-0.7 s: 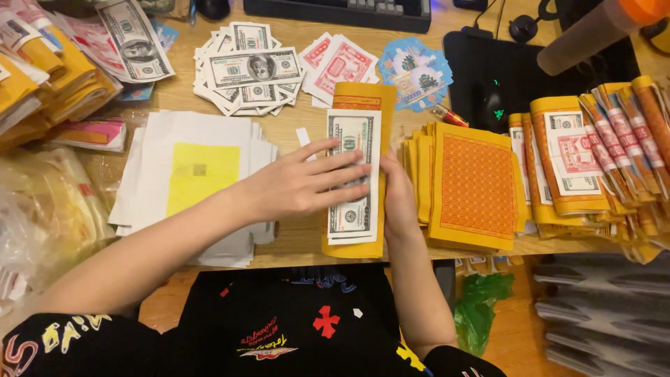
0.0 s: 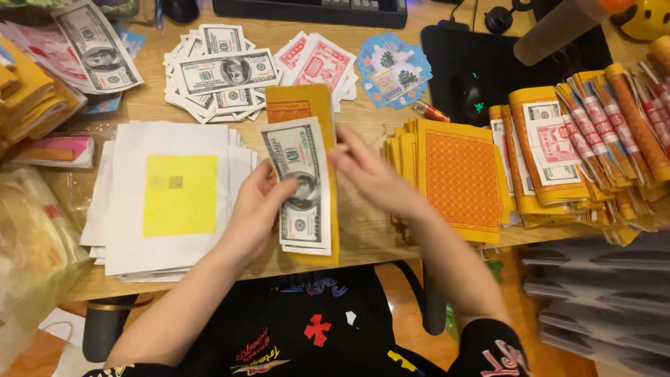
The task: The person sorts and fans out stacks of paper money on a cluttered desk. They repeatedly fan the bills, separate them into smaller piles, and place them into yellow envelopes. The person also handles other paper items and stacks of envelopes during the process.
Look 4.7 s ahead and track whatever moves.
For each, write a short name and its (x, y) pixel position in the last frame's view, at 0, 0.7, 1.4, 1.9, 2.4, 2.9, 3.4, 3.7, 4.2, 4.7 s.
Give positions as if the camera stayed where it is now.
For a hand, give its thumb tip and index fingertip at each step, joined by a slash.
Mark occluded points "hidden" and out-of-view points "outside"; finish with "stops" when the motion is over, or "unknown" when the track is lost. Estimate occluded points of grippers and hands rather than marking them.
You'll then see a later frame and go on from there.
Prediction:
folded yellow paper bundle with dollar bills: (303, 178) (311, 199) (284, 177) (296, 194) (272, 183) (251, 172) (251, 170) (255, 165) (265, 177) (255, 170)
blue paper banknote: (397, 75) (390, 70) (392, 76) (317, 185) hidden hidden hidden hidden hidden hidden
red and white paper note: (322, 67) (322, 67) (322, 67) (322, 67) (322, 67) (314, 79) (316, 71) (314, 68) (275, 174) (279, 182)
left hand: (299, 182)/(296, 159) (306, 197)/(310, 178) (278, 183)/(288, 162) (293, 204)/(298, 186) (266, 188)/(269, 169) (246, 175)/(247, 155) (246, 172)/(251, 153) (247, 168)/(251, 148) (250, 172)/(249, 145) (255, 177)/(244, 157)
right hand: (333, 152)/(323, 118) (408, 99)/(391, 61) (395, 84)/(388, 75) (311, 194)/(321, 173) (308, 144)/(302, 129) (324, 79)/(296, 59) (327, 66)/(329, 57) (329, 65)/(333, 56) (284, 184)/(261, 167) (322, 207)/(297, 168)

